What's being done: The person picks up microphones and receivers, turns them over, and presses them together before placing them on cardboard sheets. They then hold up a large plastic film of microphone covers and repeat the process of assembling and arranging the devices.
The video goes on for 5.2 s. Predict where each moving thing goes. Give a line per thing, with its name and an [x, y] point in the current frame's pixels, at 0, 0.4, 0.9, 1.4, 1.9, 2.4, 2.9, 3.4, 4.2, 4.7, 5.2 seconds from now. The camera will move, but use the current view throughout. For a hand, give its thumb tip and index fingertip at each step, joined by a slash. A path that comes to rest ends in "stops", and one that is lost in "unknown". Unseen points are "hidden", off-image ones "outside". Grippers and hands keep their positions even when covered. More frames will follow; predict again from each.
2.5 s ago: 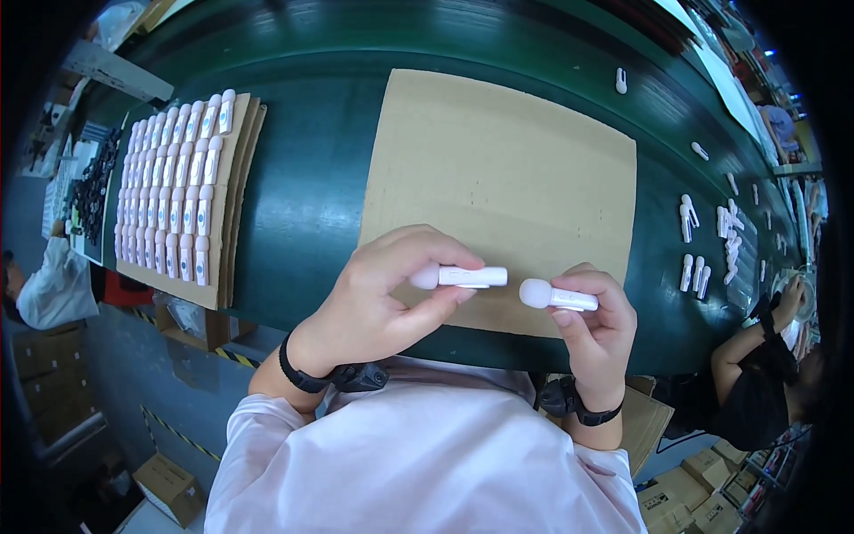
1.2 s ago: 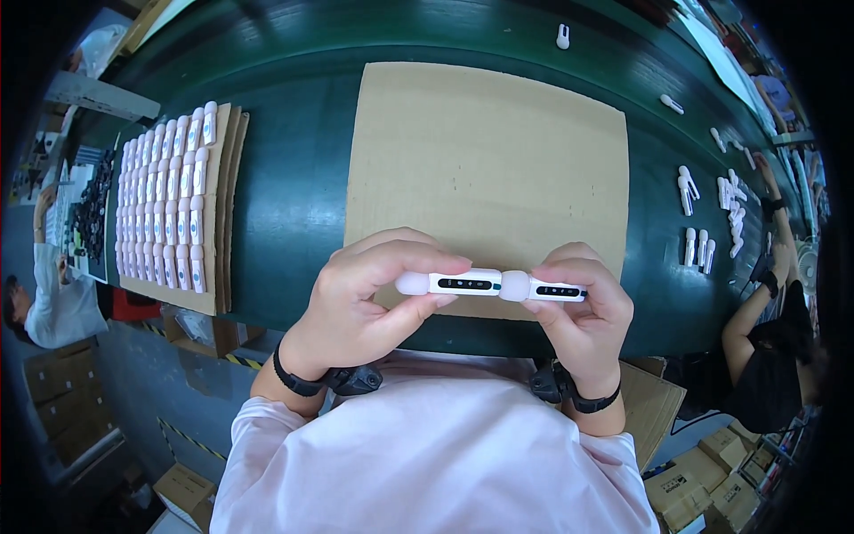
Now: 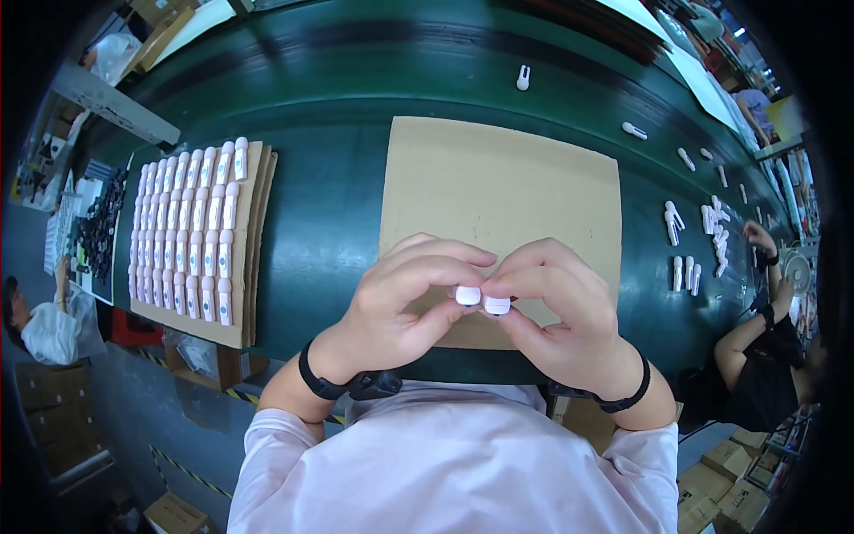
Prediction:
white microphone-shaped device: [467, 294] [465, 308] [480, 312] [465, 308] [440, 256] [376, 214] [324, 209] [325, 170] [420, 126] [427, 123] [427, 123]
white microphone-shaped device: [496, 303] [492, 314] [500, 318] [488, 313] [520, 262] hidden hidden hidden hidden hidden hidden
white microphone-shaped device: [523, 77] [523, 77] [523, 77] [523, 77] [523, 77] [523, 77] [523, 77] [523, 77] [523, 77] [523, 77] [344, 48]
left hand: [467, 300]/[481, 277] [465, 308]/[470, 293] [473, 309]/[472, 296] [460, 302]/[460, 287] [443, 268]/[442, 238] [388, 214]/[382, 173] [344, 203]/[346, 177] [340, 179]/[342, 152] [415, 167]/[416, 159] [391, 116]/[386, 107] [339, 68]/[327, 67]
right hand: [495, 306]/[496, 289] [474, 317]/[487, 298] [477, 333]/[497, 303] [492, 320]/[497, 296] [533, 271]/[538, 246] unknown

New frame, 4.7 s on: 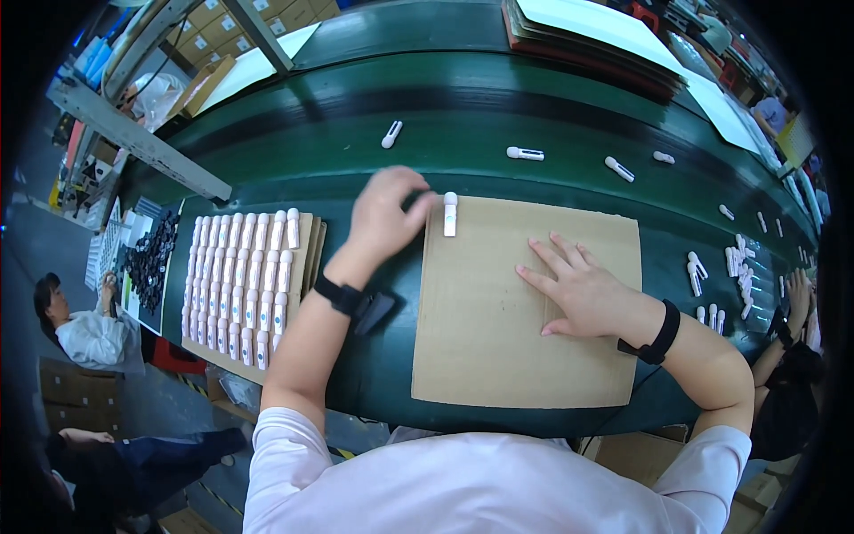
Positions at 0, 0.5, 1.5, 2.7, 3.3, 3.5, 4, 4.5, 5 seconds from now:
white microphone-shaped device: [391, 133] [376, 134] [579, 214] [577, 283] [580, 281] [577, 283] [549, 280] [553, 291] [561, 294]
white microphone-shaped device: [524, 154] [524, 154] [470, 134] [497, 276] [497, 277] [496, 280] [519, 292] [495, 263] [488, 225]
left hand: [425, 196]/[420, 187] [376, 139]/[365, 137] [455, 144]/[450, 138] [482, 301]/[490, 267] [487, 305]/[493, 266] [487, 297]/[496, 257] [496, 297]/[509, 278] [483, 269]/[492, 251] [476, 256]/[478, 252]
right hand: [549, 332]/[525, 270] [556, 297]/[534, 238] [567, 238]/[563, 221] [561, 311]/[570, 283] [565, 309]/[573, 281] [568, 304]/[576, 275] [545, 300]/[531, 271] [555, 306]/[551, 292] [553, 315]/[556, 307]

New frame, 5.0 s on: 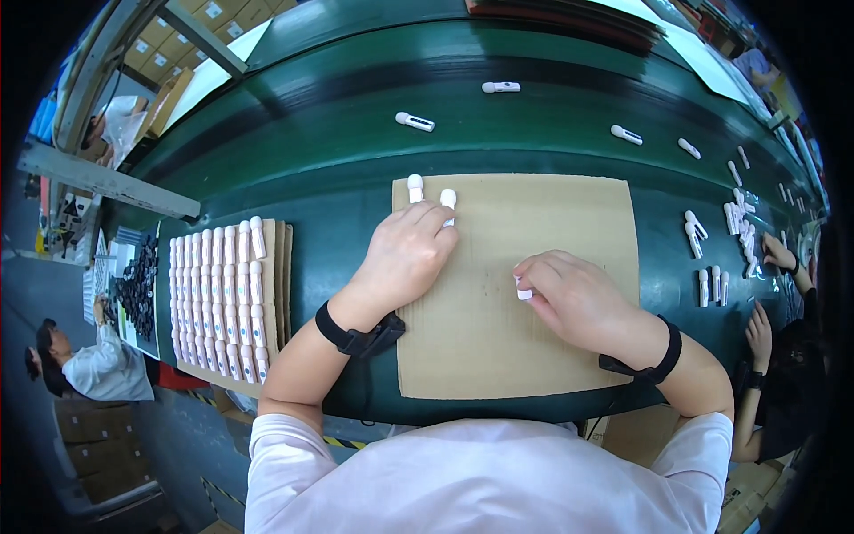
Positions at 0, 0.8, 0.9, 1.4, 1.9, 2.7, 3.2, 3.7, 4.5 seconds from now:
white microphone-shaped device: [523, 286] [513, 285] [501, 295] [496, 320] [493, 318] [639, 107] hidden hidden hidden
white microphone-shaped device: [415, 121] [415, 121] [415, 121] [415, 121] [415, 121] [415, 121] [415, 121] [379, 109] [349, 100]
white microphone-shaped device: [500, 87] [500, 87] [500, 87] [500, 87] [500, 87] [500, 87] [500, 87] [500, 87] [352, 106]
left hand: [443, 240]/[445, 235] [467, 263]/[469, 241] [479, 311]/[485, 278] [487, 335]/[480, 308] [486, 338]/[478, 311] [393, 200]/[384, 175] [331, 146]/[335, 153] [297, 133]/[294, 125] [356, 116]/[352, 110]
right hand: [534, 296]/[535, 287] [541, 299]/[538, 287] [536, 317]/[532, 308] [511, 324]/[507, 306] [512, 321]/[508, 306] [636, 144]/[654, 101] unknown

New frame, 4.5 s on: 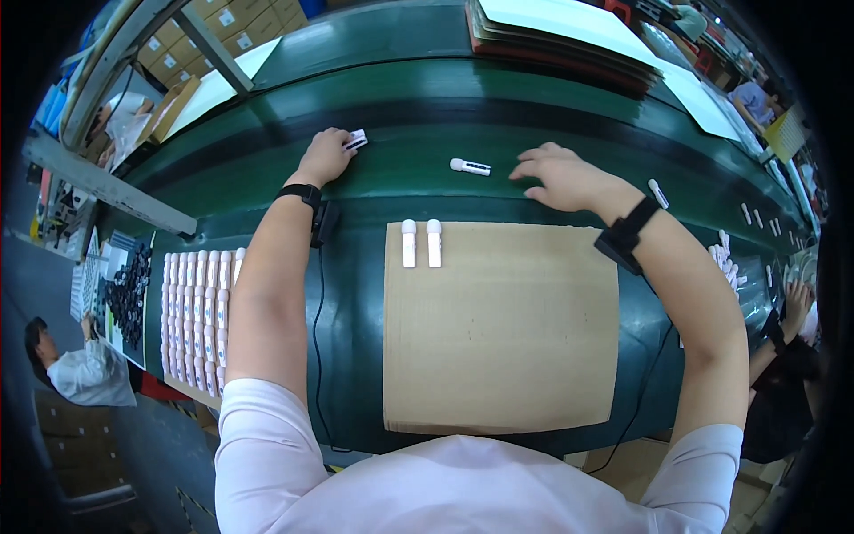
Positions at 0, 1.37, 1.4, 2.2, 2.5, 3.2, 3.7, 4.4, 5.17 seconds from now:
white microphone-shaped device: [352, 136] [654, 300] [652, 303] [648, 290] stops
white microphone-shaped device: [355, 144] [655, 308] [653, 311] [647, 302] stops
white microphone-shaped device: [470, 167] [470, 167] [470, 167] [470, 167] [480, 161] [458, 351] [425, 401] [446, 407] [456, 408]
white microphone-shaped device: [658, 194] [658, 194] [658, 194] [612, 181] [640, 185] [628, 427] [519, 422] [503, 424] [515, 429]
left hand: [357, 149]/[353, 142] [638, 299]/[636, 285] [636, 302]/[635, 286] [508, 143]/[503, 141] [474, 159]/[468, 154] [479, 382]/[476, 355] [430, 416]/[429, 393] [445, 422]/[447, 401] [461, 423]/[462, 403]
right hand: [534, 193]/[521, 176] [678, 340]/[671, 324] [682, 338]/[674, 323] [603, 183]/[606, 177] [627, 192]/[628, 186] [584, 423]/[592, 401] [508, 417]/[514, 397] [506, 418]/[514, 401] [517, 422]/[528, 404]

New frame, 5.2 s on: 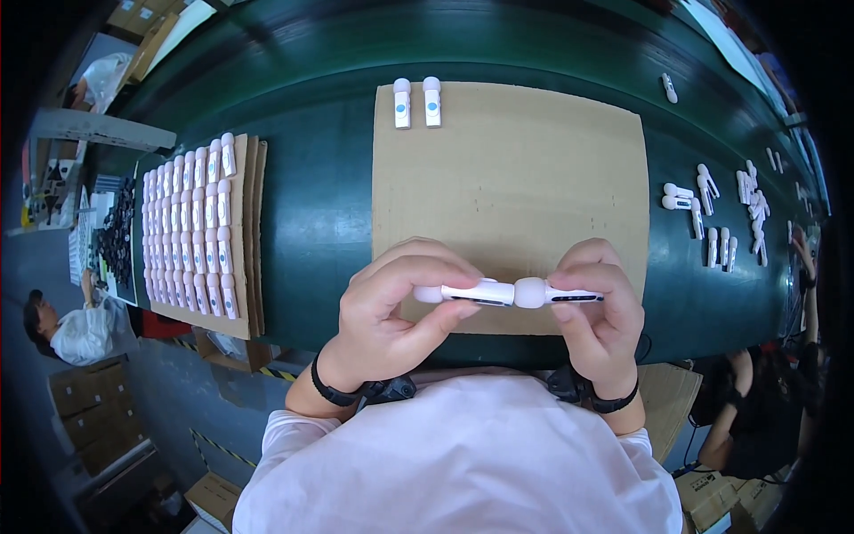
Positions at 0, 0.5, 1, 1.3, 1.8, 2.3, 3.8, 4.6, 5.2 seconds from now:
white microphone-shaped device: [464, 291] [473, 281] [489, 309] [489, 310] [491, 312] [491, 317] [491, 327] [492, 318] [491, 284]
white microphone-shaped device: [558, 294] [531, 299] [515, 311] [518, 313] [519, 314] [521, 319] [519, 328] [521, 317] [506, 307]
left hand: [471, 308]/[473, 277] [469, 286]/[494, 240] [493, 324]/[498, 256] [492, 328]/[495, 257] [494, 329]/[495, 254] [496, 342]/[495, 256] [494, 366]/[498, 269] [500, 343]/[500, 262] [486, 293]/[500, 250]
right hand: [542, 311]/[557, 284] [532, 308]/[544, 253] [514, 317]/[518, 256] [514, 321]/[521, 255] [516, 327]/[521, 259] [516, 342]/[517, 264] [516, 351]/[519, 268] [515, 333]/[517, 265] [522, 300]/[531, 270]

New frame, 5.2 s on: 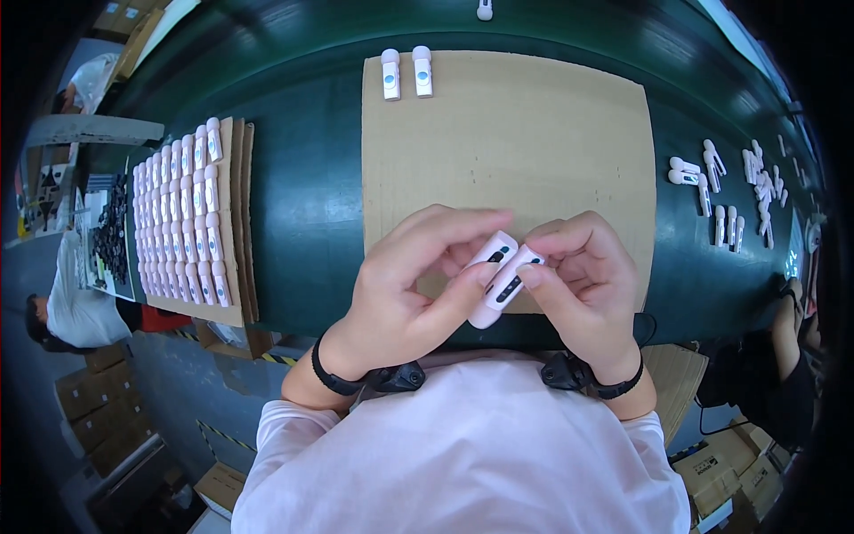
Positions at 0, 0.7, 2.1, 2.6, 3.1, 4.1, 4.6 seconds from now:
white microphone-shaped device: [488, 262] [500, 245] [505, 224] [490, 214] [309, 131] stops
white microphone-shaped device: [506, 287] [509, 270] [504, 251] [489, 241] [314, 144] stops
white microphone-shaped device: [484, 8] [484, 8] [484, 8] [484, 8] [484, 8] [484, 8] [285, 26]
left hand: [484, 271]/[498, 225] [498, 252]/[504, 221] [483, 228]/[484, 211] [463, 213]/[464, 195] [290, 131]/[295, 134] [294, 50]/[283, 50] [291, 45]/[278, 48]
right hand: [523, 279]/[532, 246] [531, 262]/[534, 223] [547, 243]/[539, 216] [550, 247]/[543, 206] [633, 292]/[620, 257] [652, 307]/[633, 292] [653, 301]/[635, 291]

